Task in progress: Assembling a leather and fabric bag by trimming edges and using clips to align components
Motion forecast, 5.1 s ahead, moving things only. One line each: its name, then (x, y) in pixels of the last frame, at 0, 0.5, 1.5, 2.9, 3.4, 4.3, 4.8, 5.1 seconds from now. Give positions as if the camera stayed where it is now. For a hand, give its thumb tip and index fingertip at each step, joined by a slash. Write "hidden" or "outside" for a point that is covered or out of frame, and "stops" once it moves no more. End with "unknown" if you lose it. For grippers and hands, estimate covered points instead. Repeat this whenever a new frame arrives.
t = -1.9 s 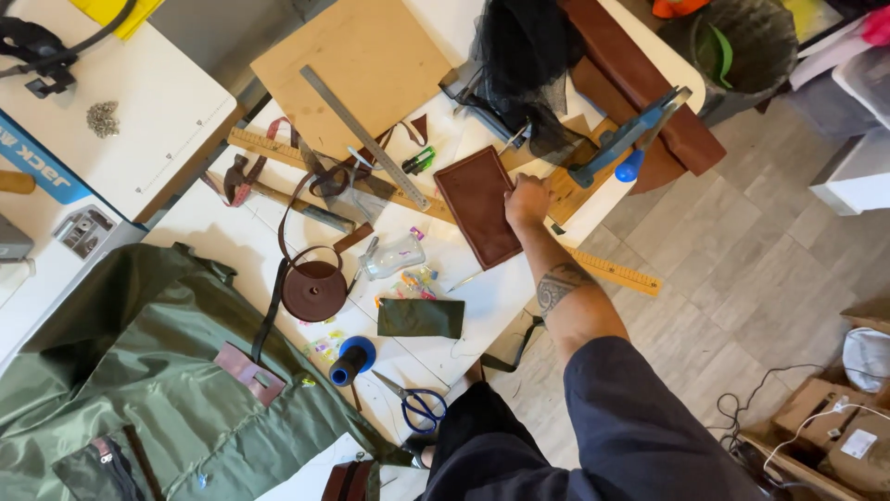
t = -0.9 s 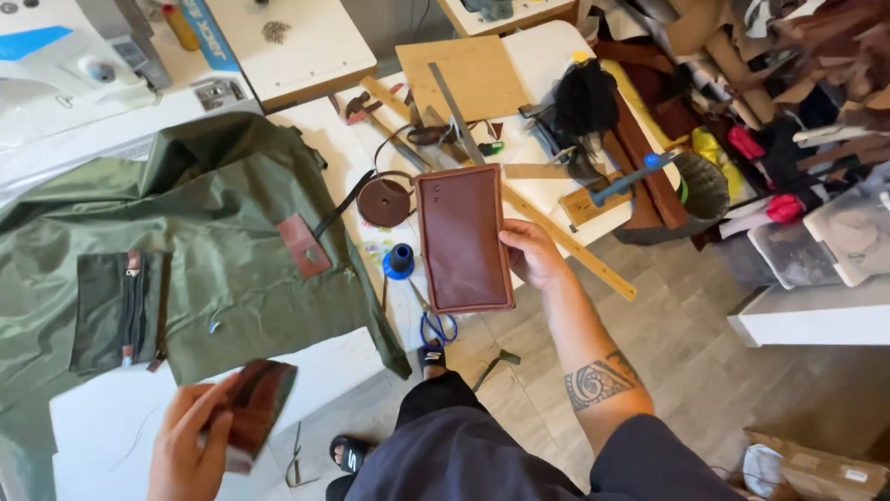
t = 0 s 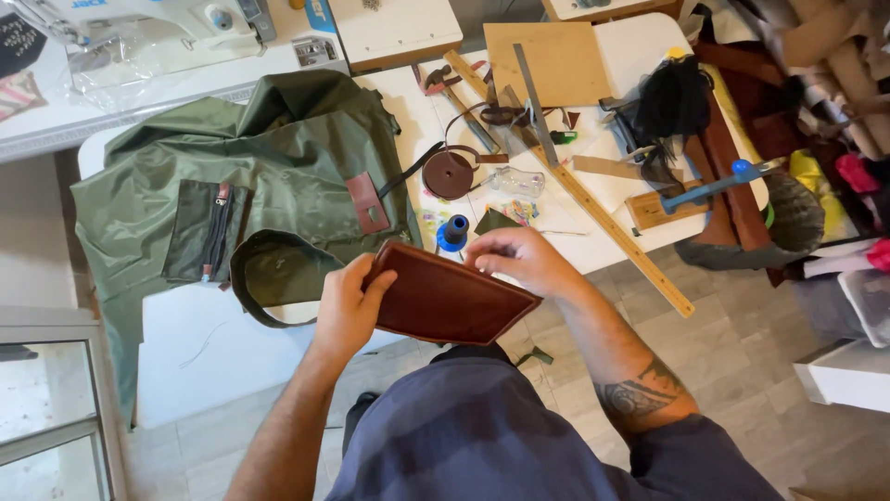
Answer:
brown leather rectangular panel: (448, 296) (482, 264) (422, 360) (423, 347) (417, 358) (420, 347) (421, 357) (428, 365)
left hand: (391, 275)/(387, 279) (459, 301)/(465, 298) (421, 340)/(400, 322) (408, 334)/(398, 313) (401, 347)/(391, 323) (402, 353)/(399, 340) (402, 353)/(399, 341) (404, 349)/(397, 327)
right hand: (477, 261)/(470, 251) (527, 252)/(496, 223) (434, 338)/(405, 318) (446, 364)/(448, 309) (438, 374)/(432, 322) (455, 363)/(445, 324) (452, 354)/(445, 333) (471, 349)/(468, 332)

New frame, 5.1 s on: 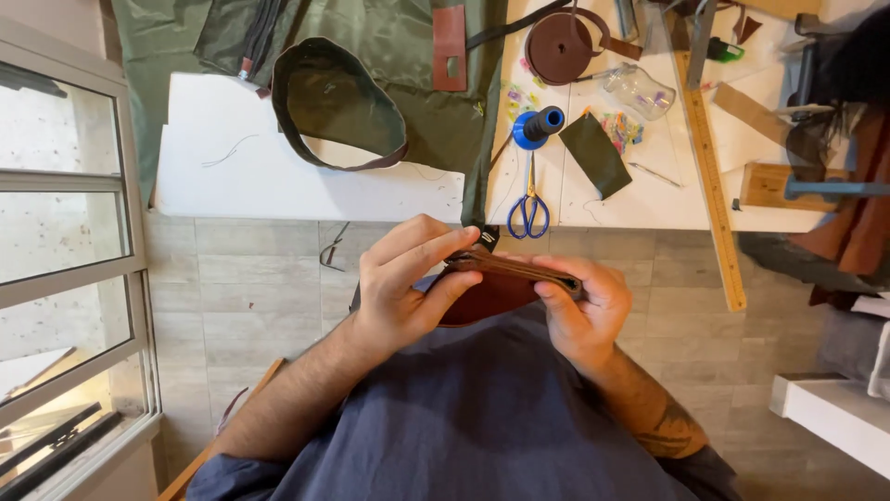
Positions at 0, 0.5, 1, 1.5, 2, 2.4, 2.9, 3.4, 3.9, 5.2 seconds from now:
brown leather rectangular panel: (489, 288) (488, 285) (489, 284) (486, 276) (490, 278) (480, 273) (469, 272) (473, 278) (464, 281) (476, 272)
left hand: (478, 268)/(478, 237) (476, 253)/(471, 232) (480, 257)/(480, 238) (463, 252)/(458, 234) (458, 248)/(451, 232) (448, 243)/(439, 228) (435, 233)/(428, 223) (444, 240)/(436, 230) (434, 243)/(430, 228) (486, 270)/(458, 243)
right hand: (539, 284)/(540, 260) (537, 282)/(540, 262) (537, 283)/(543, 262) (538, 290)/(541, 246) (547, 280)/(536, 247) (532, 266)/(530, 237) (513, 273)/(523, 233) (534, 272)/(533, 251) (513, 277)/(520, 246) (491, 264)/(488, 240)

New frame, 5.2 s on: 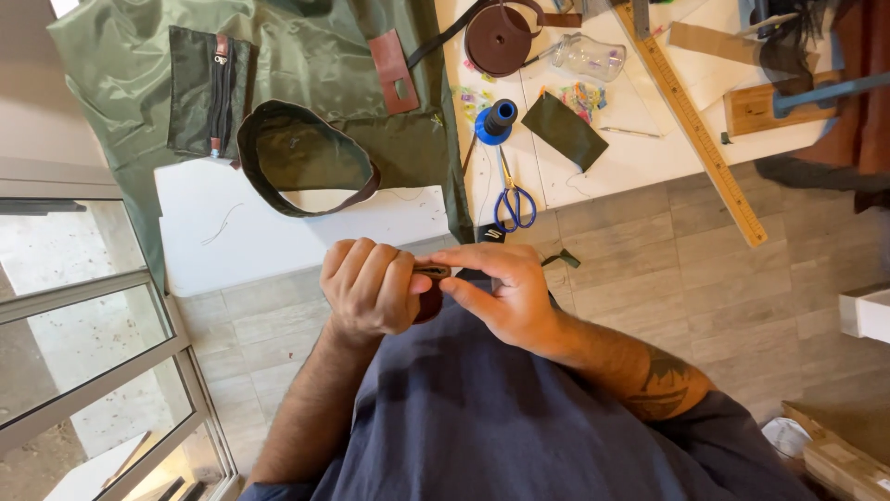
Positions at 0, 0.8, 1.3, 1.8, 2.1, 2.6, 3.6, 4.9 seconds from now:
brown leather rectangular panel: (426, 292) (408, 312) (394, 335) (378, 340) (412, 326) (410, 328) (373, 387) (365, 381)
blue-handled scissors: (512, 196) (514, 188) (506, 198) (503, 236) (460, 277) (471, 297) (426, 332) (421, 331)
left hand: (430, 290)/(409, 267) (395, 266)/(391, 265) (367, 267)/(379, 275) (386, 310)/(366, 305) (409, 337)/(386, 322) (406, 345)/(389, 318) (379, 362)/(372, 338) (375, 366)/(366, 343)
right hand: (436, 281)/(429, 259) (499, 206)/(509, 184) (505, 216)/(522, 181) (496, 269)/(489, 225) (443, 326)/(447, 249) (439, 324)/(456, 259) (434, 361)/(420, 284) (439, 346)/(428, 284)

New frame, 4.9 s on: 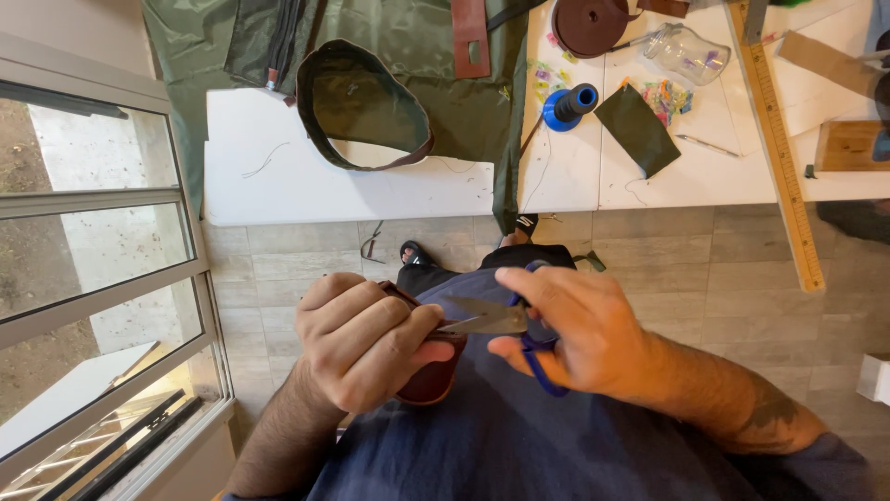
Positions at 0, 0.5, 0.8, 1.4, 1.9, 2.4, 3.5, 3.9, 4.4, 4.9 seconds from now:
brown leather rectangular panel: (428, 359) (432, 373) (440, 384) (435, 397) (439, 390) (547, 308) (389, 250) (428, 173) (493, 146) (485, 162)
blue-handled scissors: (515, 323) (505, 332) (508, 339) (508, 345) (623, 285) (716, 192) (708, 154) stops
left hand: (446, 346)/(430, 317) (445, 356)/(428, 328) (455, 358)/(429, 335) (445, 356)/(426, 343) (446, 367)/(433, 332) (435, 257)/(452, 256) (422, 205)/(461, 194) (453, 167)/(450, 160) (460, 158)/(456, 136) (407, 174)/(398, 164)
right hand: (498, 333)/(499, 265) (486, 356)/(499, 269) (490, 363)/(499, 279) (495, 351)/(507, 282) (580, 301)/(598, 221) (702, 197)/(732, 182) (508, 216)/(483, 219) (514, 190)/(516, 185) (545, 176)/(561, 168) (602, 230)/(609, 228)

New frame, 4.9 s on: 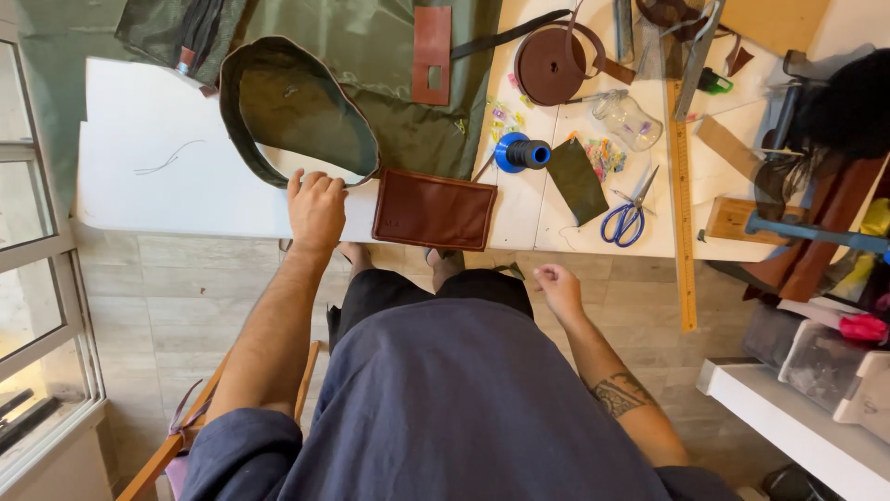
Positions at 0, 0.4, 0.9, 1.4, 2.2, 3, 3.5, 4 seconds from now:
green-lined leather zipper loop: (298, 116) (285, 87) (341, 255) (398, 297) (447, 335) (424, 334) (418, 335) (409, 343)
left hand: (345, 196)/(337, 186) (271, 110)/(257, 105) (258, 274)/(252, 271) (268, 332)/(258, 344) (395, 389)/(395, 347) (329, 358)/(316, 340) (323, 372)/(302, 348) (295, 381)/(279, 351)
right hand: (533, 271)/(539, 268) (482, 266)/(487, 258) (399, 278)/(446, 182) (482, 278)/(531, 225) (479, 352)/(553, 319) (525, 337)/(577, 286) (534, 343)/(575, 308) (531, 367)/(589, 327)

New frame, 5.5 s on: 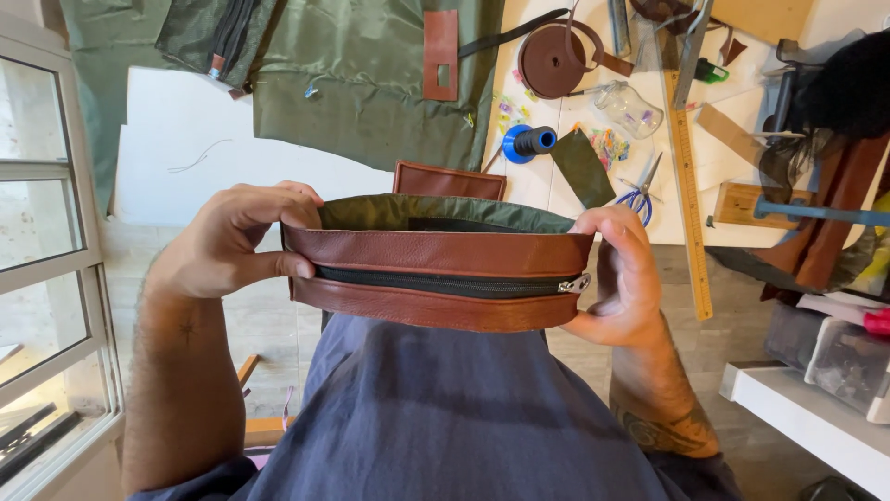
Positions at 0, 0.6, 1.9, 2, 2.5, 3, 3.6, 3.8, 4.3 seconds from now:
green-lined leather zipper loop: (437, 262) (444, 268) (426, 253) (410, 224) (377, 182) (453, 192) (493, 247) (510, 244) (511, 290)
left hand: (311, 272)/(304, 251) (331, 279)/(333, 249) (387, 293)/(377, 279) (414, 280)/(404, 276) (429, 279)/(428, 274) (425, 247)/(426, 218) (432, 213)/(439, 210) (437, 206)/(441, 209) (480, 285)/(490, 261)
right hand: (548, 302)/(605, 222) (525, 322)/(585, 255) (512, 264)/(527, 206) (515, 247)/(516, 194) (449, 204)/(450, 202) (474, 188)/(471, 184) (568, 258)/(560, 258) (601, 259)/(592, 258) (540, 276)/(530, 272)

